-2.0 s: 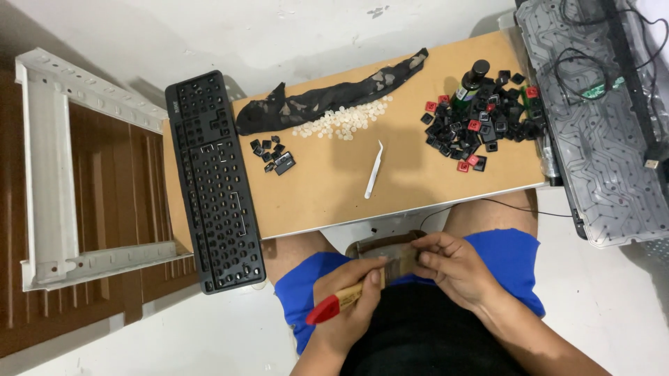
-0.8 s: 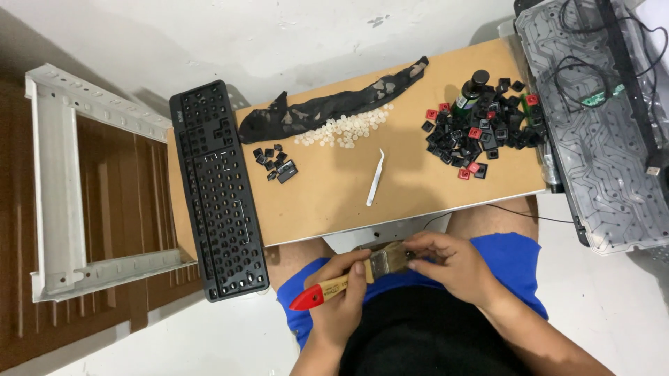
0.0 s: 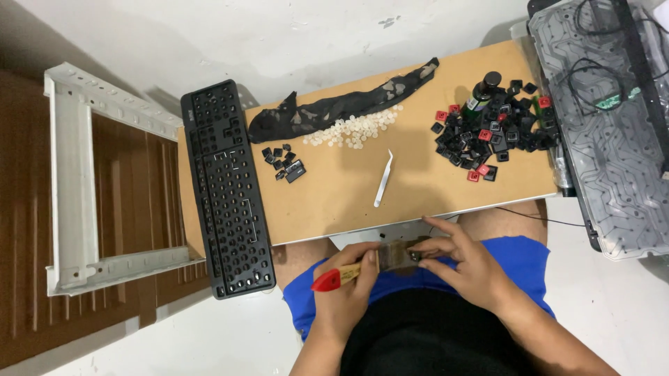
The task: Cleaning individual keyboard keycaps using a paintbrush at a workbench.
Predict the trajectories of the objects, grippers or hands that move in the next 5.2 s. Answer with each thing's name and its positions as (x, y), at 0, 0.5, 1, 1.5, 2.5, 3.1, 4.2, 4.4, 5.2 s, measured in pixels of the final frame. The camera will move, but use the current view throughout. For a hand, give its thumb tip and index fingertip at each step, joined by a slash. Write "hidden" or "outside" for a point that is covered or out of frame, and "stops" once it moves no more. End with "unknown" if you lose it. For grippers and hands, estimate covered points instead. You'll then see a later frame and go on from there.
paintbrush with red-tipped wooden handle: (364, 267) (363, 263) (354, 259) (352, 261) (316, 303) (333, 302) (343, 291) (342, 290) (352, 272)
black keycap: (415, 256) (416, 255) (416, 256) (415, 244) (302, 177) (294, 156) stops
red keycap: (483, 169) (483, 169) (483, 169) (483, 169) (483, 169) (483, 169) (479, 165) (479, 166) (448, 223)
left hand: (372, 254)/(381, 247) (372, 249)/(380, 243) (362, 244)/(370, 236) (363, 246)/(371, 238) (322, 290)/(327, 277) (340, 289)/(343, 276) (351, 277)/(355, 266) (351, 276)/(355, 266) (357, 264)/(363, 242)
right hand: (424, 263)/(425, 218) (418, 266)/(419, 219) (421, 265)/(411, 242) (424, 248)/(421, 244) (310, 183)/(301, 173) (315, 163)/(301, 148) (481, 172)/(484, 159) (480, 174)/(484, 159) (456, 227)/(438, 212)

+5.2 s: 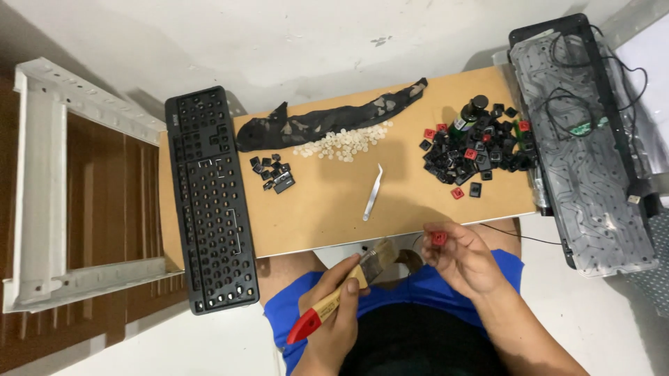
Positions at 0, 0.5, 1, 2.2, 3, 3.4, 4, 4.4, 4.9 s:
paintbrush with red-tipped wooden handle: (346, 288) (378, 310) (367, 306) (359, 279) (351, 273) (343, 270) (378, 313) (378, 305) (360, 297)
red keycap: (439, 239) (425, 245) (411, 251) hidden hidden hidden hidden (418, 253) (413, 251)
left hand: (352, 280)/(357, 258) (404, 308)/(410, 285) (388, 300)/(394, 274) (371, 268)/(377, 256) (356, 257)/(370, 254) (346, 255)/(362, 251) (404, 303)/(407, 286) (390, 298)/(403, 291) (376, 284)/(379, 263)
right hand: (447, 244)/(429, 228) (416, 260)/(406, 241) (416, 257)/(401, 240) (414, 265)/(407, 245) (413, 257)/(404, 244) (412, 260)/(405, 246) (421, 260)/(411, 242) (423, 258)/(410, 243) (416, 258)/(406, 242)

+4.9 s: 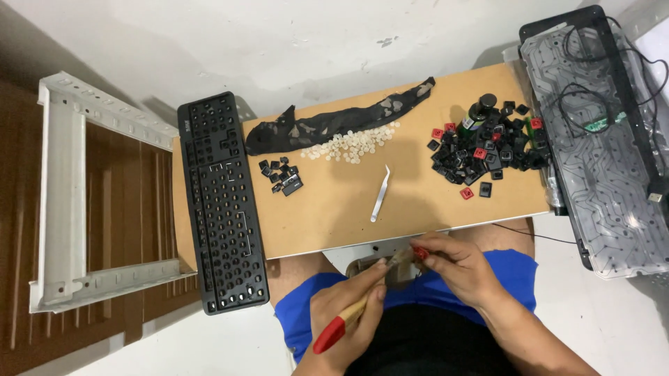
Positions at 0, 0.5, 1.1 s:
paintbrush with red-tipped wooden handle: (365, 300) (356, 288) (353, 297)
red keycap: (420, 253) (415, 247) (413, 269)
left hand: (380, 287)/(384, 266) (364, 276)/(372, 264) (371, 286)/(378, 269)
right hand: (424, 259)/(413, 243) (418, 256)/(411, 237) (412, 274)/(408, 269)

